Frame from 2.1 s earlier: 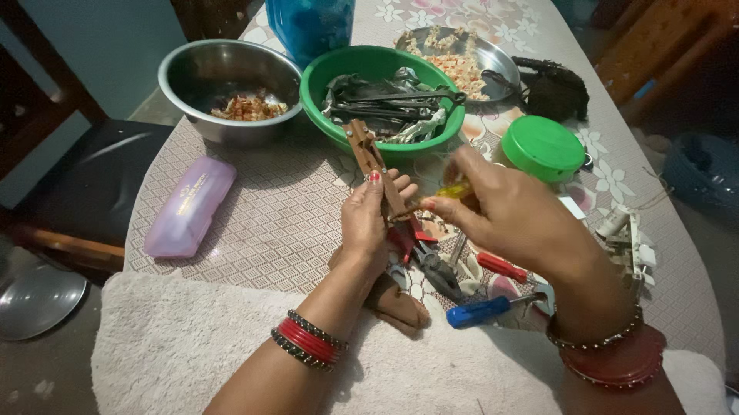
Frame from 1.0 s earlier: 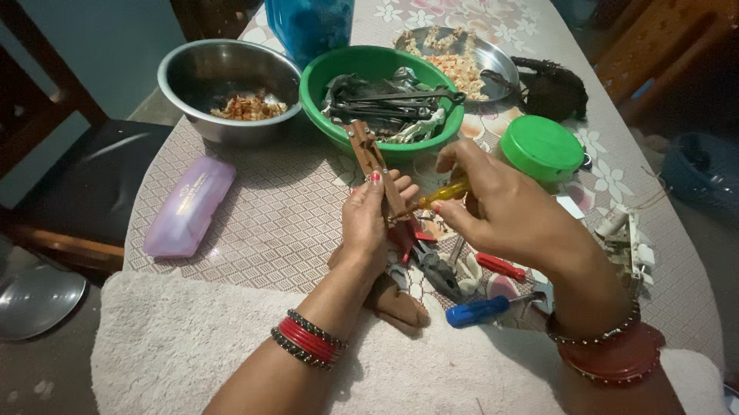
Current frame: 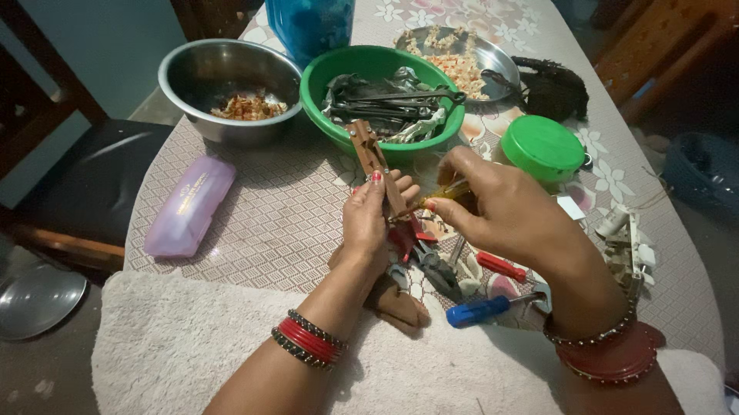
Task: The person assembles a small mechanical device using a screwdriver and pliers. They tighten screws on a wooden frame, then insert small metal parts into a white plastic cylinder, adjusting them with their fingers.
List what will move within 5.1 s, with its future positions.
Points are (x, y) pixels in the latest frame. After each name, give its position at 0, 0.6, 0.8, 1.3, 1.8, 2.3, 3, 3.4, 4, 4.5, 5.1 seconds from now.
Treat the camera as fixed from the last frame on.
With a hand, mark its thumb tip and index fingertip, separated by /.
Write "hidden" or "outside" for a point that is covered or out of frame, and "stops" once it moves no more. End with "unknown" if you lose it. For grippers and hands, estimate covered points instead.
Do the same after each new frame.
wooden frame with screws: (378, 168) (377, 168) (379, 171) (379, 171) (388, 172) (390, 165) (392, 164) stops
yellow-handled screwdriver: (445, 194) (445, 193) (465, 178) (514, 135) (522, 134) (443, 187) (437, 189) stops
left hand: (375, 176)/(397, 175) (376, 175)/(397, 175) (378, 175)/(400, 174) (377, 176)/(397, 175) (387, 175)/(410, 173) (393, 177)/(416, 169) (400, 184)/(418, 171) (406, 185)/(424, 178) (408, 184)/(423, 193) stops
right hand: (431, 205)/(445, 175) (430, 207)/(445, 183) (442, 192)/(460, 170) (483, 145)/(507, 128) (506, 143)/(512, 142) (410, 206)/(429, 182) (415, 203)/(429, 181) (419, 202)/(430, 187) (420, 202)/(431, 194) (417, 200)/(428, 183) (421, 201)/(427, 183)

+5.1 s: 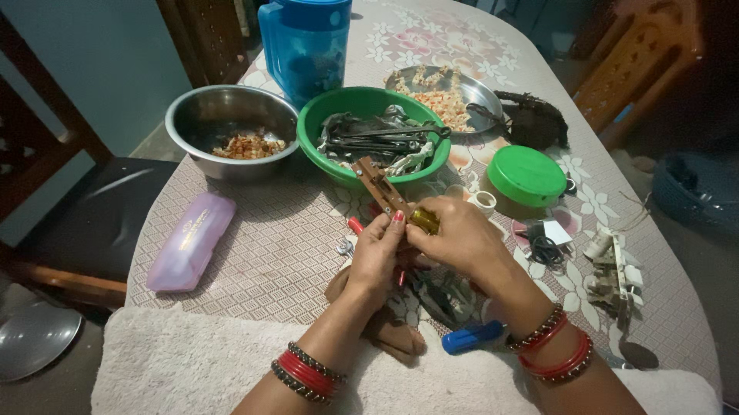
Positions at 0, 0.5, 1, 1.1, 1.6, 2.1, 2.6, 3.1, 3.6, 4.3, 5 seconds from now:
wooden frame with screws: (385, 193) (383, 193) (383, 193) (382, 193) (383, 193) (379, 191) (392, 180) (403, 174) (358, 215) (361, 233) (360, 235)
yellow-handled screwdriver: (425, 219) (423, 219) (423, 219) (422, 221) (423, 220) (421, 218) (438, 207) (457, 197) (415, 229) (409, 242) (407, 244)
left hand: (398, 214)/(412, 221) (397, 215)/(410, 223) (396, 217)/(412, 224) (397, 214)/(412, 222) (398, 215)/(413, 223) (395, 214)/(413, 218) (372, 205)/(383, 220) (349, 197)/(348, 179) (302, 171)/(323, 167) (307, 174)/(325, 175) (310, 176)/(327, 177)
right hand: (411, 231)/(417, 213) (408, 232)/(416, 210) (409, 231)/(417, 213) (409, 233)/(415, 211) (410, 232)/(416, 212) (411, 232)/(413, 206) (422, 216)/(430, 198) (438, 206)/(445, 194) (402, 243)/(409, 225) (405, 254)/(412, 243) (400, 256)/(413, 249)

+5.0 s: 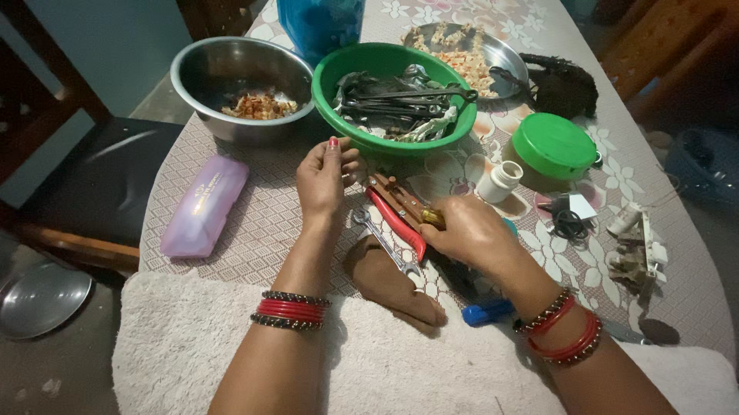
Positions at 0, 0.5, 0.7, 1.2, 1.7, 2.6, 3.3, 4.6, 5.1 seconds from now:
wooden frame with screws: (400, 203) (405, 205) (409, 203) (435, 178) stops
yellow-handled screwdriver: (432, 216) (434, 217) (435, 217) (491, 179) (534, 217) hidden hidden hidden hidden
small white plastic bottle: (498, 182) (498, 182) (498, 182) (498, 182) (498, 182) (500, 180) (467, 200) (453, 201) (452, 203)
left hand: (332, 140)/(349, 142) (334, 142)/(350, 145) (333, 143)/(352, 149) (363, 144)/(370, 170) (416, 172)/(410, 191) (474, 227)/(473, 216) (457, 220)/(466, 172) (466, 202)/(444, 179) (460, 227)/(455, 182)
right hand: (424, 228)/(437, 222) (425, 226)/(435, 219) (424, 226)/(433, 215) (472, 185)/(485, 173) (524, 223)/(536, 216) (491, 190)/(505, 159) (472, 227)/(477, 179) (496, 186)/(472, 191) (531, 172)/(490, 181)

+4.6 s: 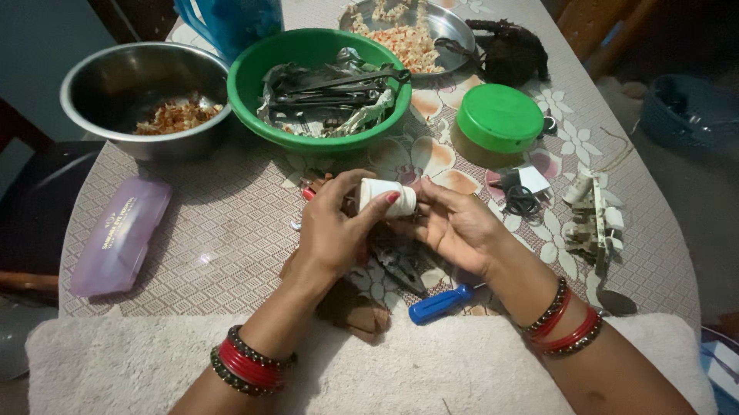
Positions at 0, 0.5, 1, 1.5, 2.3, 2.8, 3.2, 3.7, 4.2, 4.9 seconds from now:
small white plastic bottle: (387, 198) (387, 199) (387, 200) (390, 202) (388, 203) (389, 203) (391, 203) (396, 205) (406, 214) (408, 217)
bunch of small metal screws: hidden (428, 198) (430, 198) (429, 191) (427, 180) (435, 179) (438, 181) (446, 183) (447, 189) (435, 201)
left hand: (391, 200)/(370, 177) (392, 226)/(382, 179) (393, 228)/(386, 178) (398, 230)/(387, 182) (396, 230)/(388, 183) (397, 228)/(389, 181) (396, 231)/(389, 184) (404, 232)/(391, 185) (414, 240)/(399, 192) (416, 242)/(401, 192)
right hand: (428, 176)/(405, 185) (462, 157)/(422, 172) (438, 174)/(422, 174) (425, 185)/(425, 181) (443, 169)/(436, 164) (447, 165)/(440, 159) (448, 166)/(439, 160) (471, 152)/(445, 151) (501, 151)/(455, 154) (509, 160)/(444, 155)

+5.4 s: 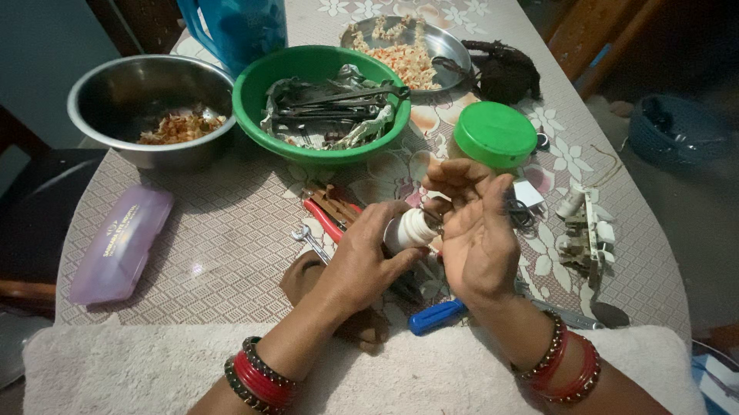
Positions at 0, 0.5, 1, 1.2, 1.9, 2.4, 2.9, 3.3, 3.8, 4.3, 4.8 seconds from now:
small white plastic bottle: (410, 229) (419, 238) (411, 227) (398, 215) (399, 212) (370, 192) (367, 189) (367, 190) (366, 189) (366, 189) (347, 178)
left hand: (421, 254)/(409, 204) (422, 265)/(419, 214) (424, 252)/(409, 201) (410, 238)/(393, 192) (406, 237)/(394, 191) (387, 212)/(361, 177) (390, 210)/(359, 175) (389, 212)/(359, 176) (388, 213)/(359, 178) (384, 213)/(358, 177) (361, 201)/(337, 166)
right hand: (512, 177)/(451, 165) (524, 172)/(463, 160) (478, 166)/(460, 162) (411, 215)/(419, 198) (430, 191)/(428, 183) (437, 271)/(437, 264) (440, 301)/(442, 281) (435, 276)/(427, 263) (427, 298)/(431, 283) (433, 251)/(435, 248) (445, 209)/(434, 198)

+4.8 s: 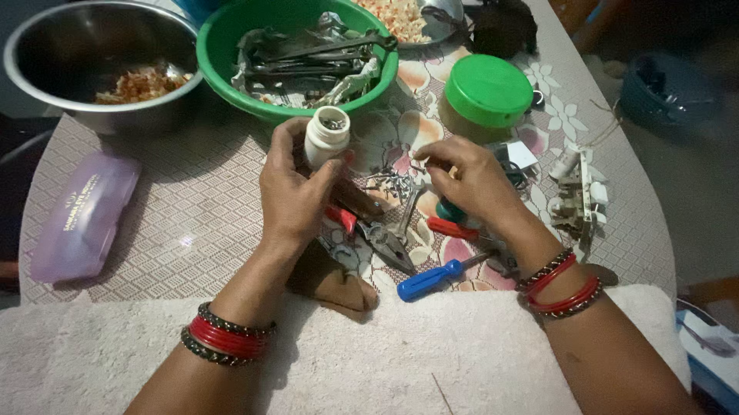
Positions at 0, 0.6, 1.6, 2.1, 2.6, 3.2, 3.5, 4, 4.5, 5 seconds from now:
small white plastic bottle: (327, 136) (318, 137) (351, 156) (352, 158) (355, 156) (335, 146) stops
left hand: (342, 162)/(315, 123) (335, 155)/(305, 117) (363, 182)/(340, 137) (366, 182)/(346, 137) (371, 182)/(347, 141) (353, 168)/(328, 132) stops
right hand: (433, 170)/(422, 158) (420, 169)/(419, 161) (372, 144)/(373, 126) (367, 135)/(366, 118) (359, 135)/(356, 121) (397, 154)/(390, 143) (381, 186)/(367, 162) (376, 185)/(370, 167) (381, 180)/(375, 165) (382, 173)/(378, 156)

